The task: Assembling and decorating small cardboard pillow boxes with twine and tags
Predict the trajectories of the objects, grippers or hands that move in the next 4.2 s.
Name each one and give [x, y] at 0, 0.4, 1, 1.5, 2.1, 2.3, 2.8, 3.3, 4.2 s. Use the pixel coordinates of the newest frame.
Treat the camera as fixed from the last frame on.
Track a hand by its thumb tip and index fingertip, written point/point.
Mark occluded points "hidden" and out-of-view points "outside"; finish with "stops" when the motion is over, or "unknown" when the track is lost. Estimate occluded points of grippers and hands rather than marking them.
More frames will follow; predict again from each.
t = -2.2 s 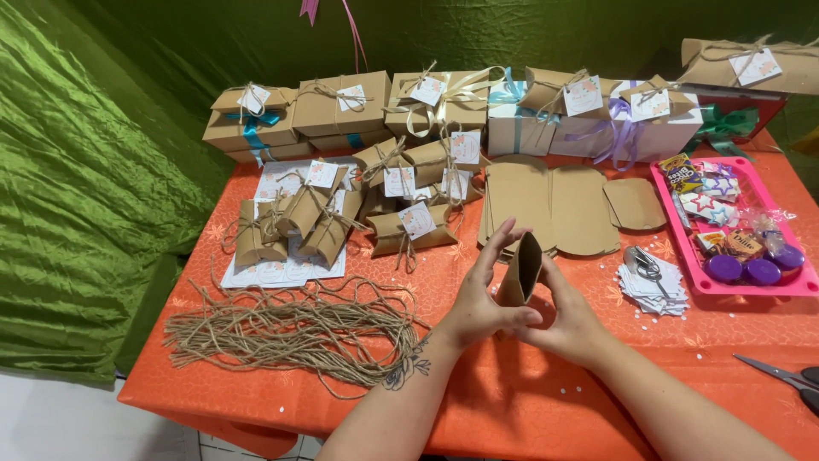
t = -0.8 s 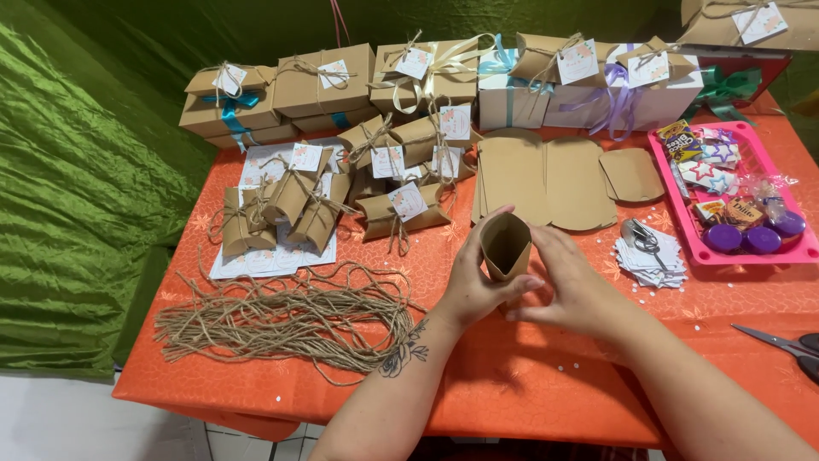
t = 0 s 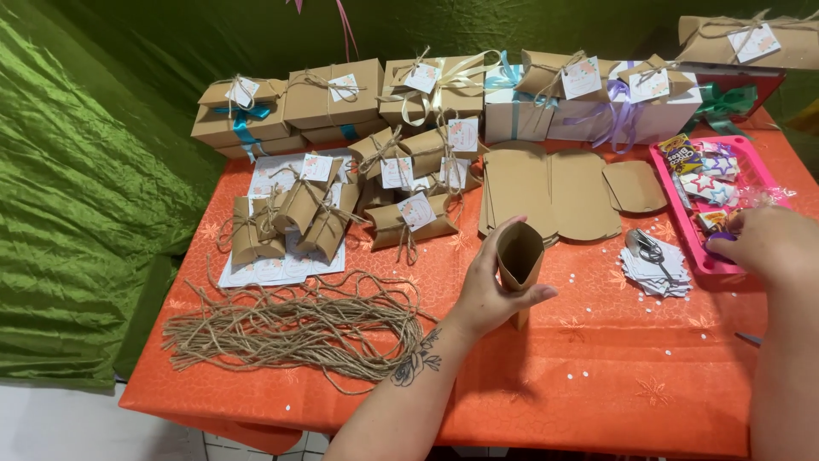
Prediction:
yellow and black snack packet: [680, 154] [680, 154] [700, 103] [715, 162] [710, 198] stops
small purple container: [720, 243] [720, 243] [720, 243] [720, 243] [661, 192] [542, 227] hidden hidden hidden
left hand: [553, 290]/[524, 221] [555, 290]/[526, 218] [555, 290]/[526, 220] [555, 290]/[525, 219] [552, 292]/[523, 220] [555, 292]/[522, 219] [553, 286]/[520, 209] [504, 245]/[486, 214] [482, 269]/[509, 218]
right hand: [706, 242]/[733, 235] [692, 160]/[707, 120] [705, 104]/[714, 91] [728, 149]/[748, 115] [669, 207]/[674, 165] [555, 240]/[544, 205] [574, 236]/[547, 191] [544, 273]/[556, 246] [514, 306]/[504, 286]

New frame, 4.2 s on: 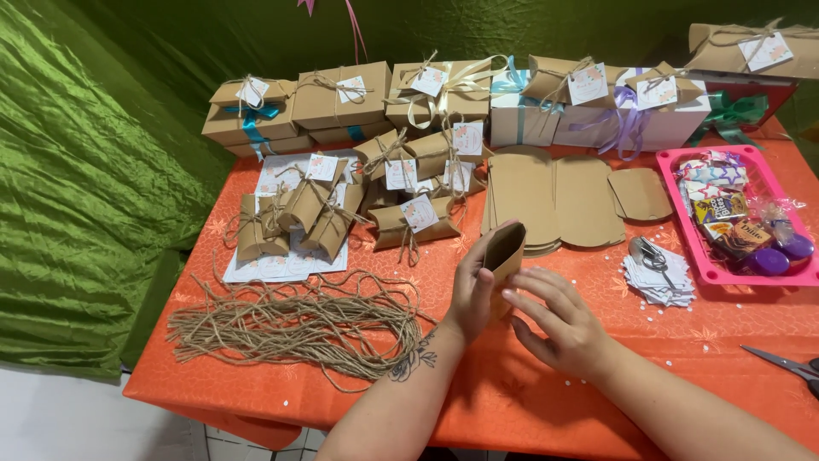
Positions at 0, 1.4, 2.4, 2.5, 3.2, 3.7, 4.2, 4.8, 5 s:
kraft cardboard pillow box: [504, 265] [512, 271] [540, 268] [541, 268] [542, 251] [518, 299] stops
strand of jute twine: hidden hidden hidden hidden hidden [434, 335] [433, 329] [406, 283] [406, 273]
left hand: [481, 273]/[510, 222] [490, 263]/[530, 235] [537, 265]/[511, 251] [528, 261]/[507, 243] [484, 227]/[481, 202] [361, 322]/[356, 310] [404, 340]/[392, 324] [399, 281]/[399, 286] [415, 281]/[412, 261]
right hand: [512, 311]/[502, 291] [520, 298]/[520, 267] [565, 268]/[567, 254] [564, 267]/[568, 257] [579, 235]/[595, 237] [574, 289]/[597, 310] [581, 289]/[587, 295] [468, 328]/[463, 259] [417, 292]/[421, 287]

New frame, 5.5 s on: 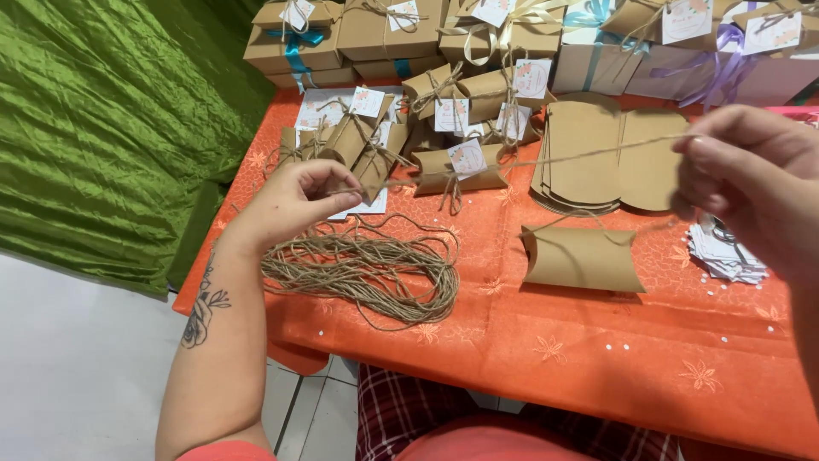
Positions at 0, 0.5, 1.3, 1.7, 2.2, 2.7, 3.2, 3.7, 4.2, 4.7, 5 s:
kraft cardboard pillow box: [581, 259] [581, 259] [588, 262] [586, 286] stops
strand of jute twine: [525, 161] [591, 266] [578, 299] [524, 285] [516, 284] [482, 230] [513, 251] [507, 255] [568, 223] [611, 237] [602, 242]
left hand: [363, 198]/[362, 198] [419, 237]/[415, 242] [517, 285]/[509, 287] [519, 283]/[512, 280] [522, 261]/[512, 254] [378, 157]/[400, 173] [444, 183]/[466, 160] [525, 165]/[545, 165] [534, 181]/[553, 179] [601, 252]/[615, 255] [587, 226]/[594, 214]
right hand: [695, 147]/[679, 150] [787, 274]/[794, 288] [612, 303]/[603, 240] [614, 335]/[609, 266] [613, 340]/[608, 267] [612, 338]/[608, 266] [761, 300]/[766, 292] [750, 251]/[735, 237] [610, 260]/[589, 226] [616, 221]/[605, 225] [601, 232]/[612, 191]

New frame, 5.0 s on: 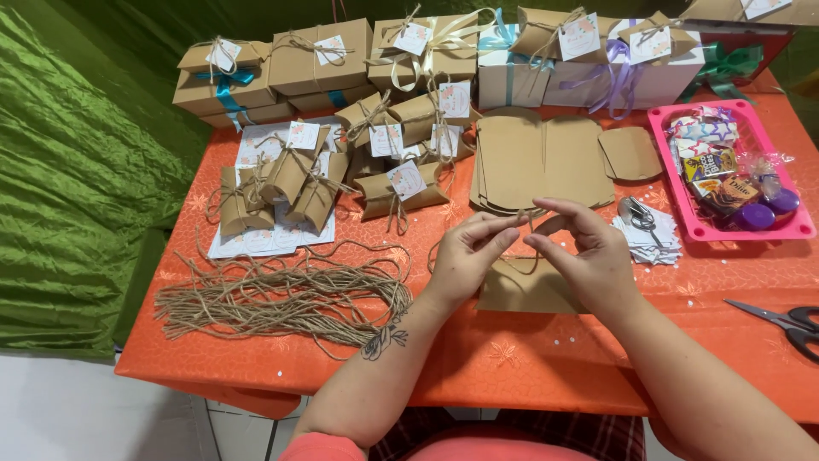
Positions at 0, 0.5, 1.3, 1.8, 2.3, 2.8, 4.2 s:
strand of jute twine: [531, 243] [525, 237] [621, 231] [597, 225] [590, 223] [555, 206] [532, 247]
left hand: [516, 230]/[521, 218] [530, 217]/[536, 210] [619, 184]/[640, 170] [586, 190]/[602, 177] [577, 152]/[589, 138] [527, 96]/[538, 94] [437, 150]/[459, 150]
right hand: [529, 234]/[532, 196] [546, 309]/[545, 257] [557, 311]/[558, 240] [604, 245]/[592, 255] [568, 311]/[554, 257] [558, 322]/[545, 254] [571, 220]/[558, 230]

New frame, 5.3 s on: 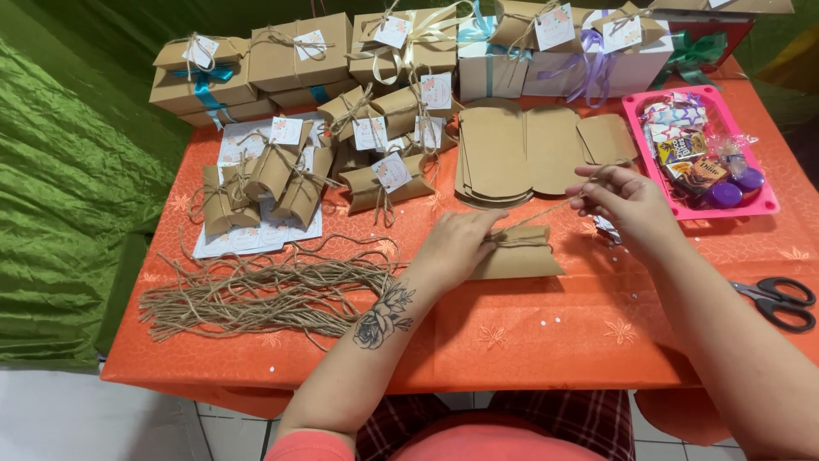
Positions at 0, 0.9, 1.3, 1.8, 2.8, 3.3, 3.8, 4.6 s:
strand of jute twine: [525, 225] [500, 236] [498, 239] [517, 241] [503, 239] [503, 248] [506, 252] [508, 235]
left hand: [492, 242]/[504, 215] [493, 236]/[488, 238] [495, 236]/[488, 235] [492, 236]/[487, 237] [462, 236]/[470, 237] [483, 268]/[468, 222] [475, 277]/[464, 232] [590, 286]/[592, 283]
right hand: [587, 187]/[577, 172] [523, 245]/[516, 236] [508, 243]/[514, 239] [569, 231]/[569, 248] [552, 237]/[541, 221] [554, 258]/[542, 216] [564, 258]/[554, 215] [597, 283]/[604, 288]

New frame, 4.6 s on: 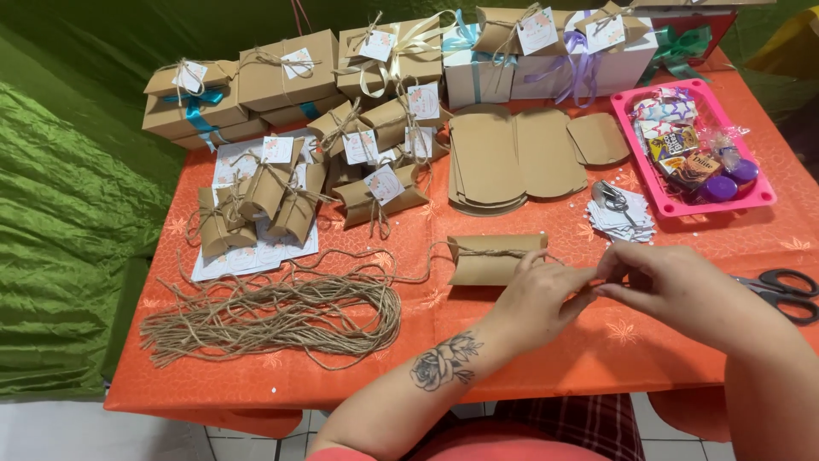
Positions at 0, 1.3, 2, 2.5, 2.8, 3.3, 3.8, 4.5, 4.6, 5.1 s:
small metal hole punch: [610, 199] [635, 219] [606, 201] [561, 191] [557, 193] [564, 202] [524, 225] stops
white floral gift tag: hidden [619, 206] [546, 210] [494, 209] [489, 205] [488, 209] [478, 203] [495, 208] stops
left hand: [593, 291]/[595, 288] [568, 279]/[578, 266] [541, 241]/[525, 202] [493, 216]/[489, 214] [493, 216]/[484, 210] [481, 208]/[481, 205] [481, 208]/[478, 204] [496, 213]/[491, 203] [498, 212]/[493, 203] [502, 215]/[496, 207]
right hand: [599, 289]/[607, 293] [629, 225]/[624, 220] [565, 199]/[567, 205] [570, 185]/[551, 169] [572, 182]/[546, 173] [590, 195]/[544, 195] [525, 245]/[513, 211] [519, 251]/[511, 215] [521, 249]/[513, 214] [515, 251]/[510, 217]

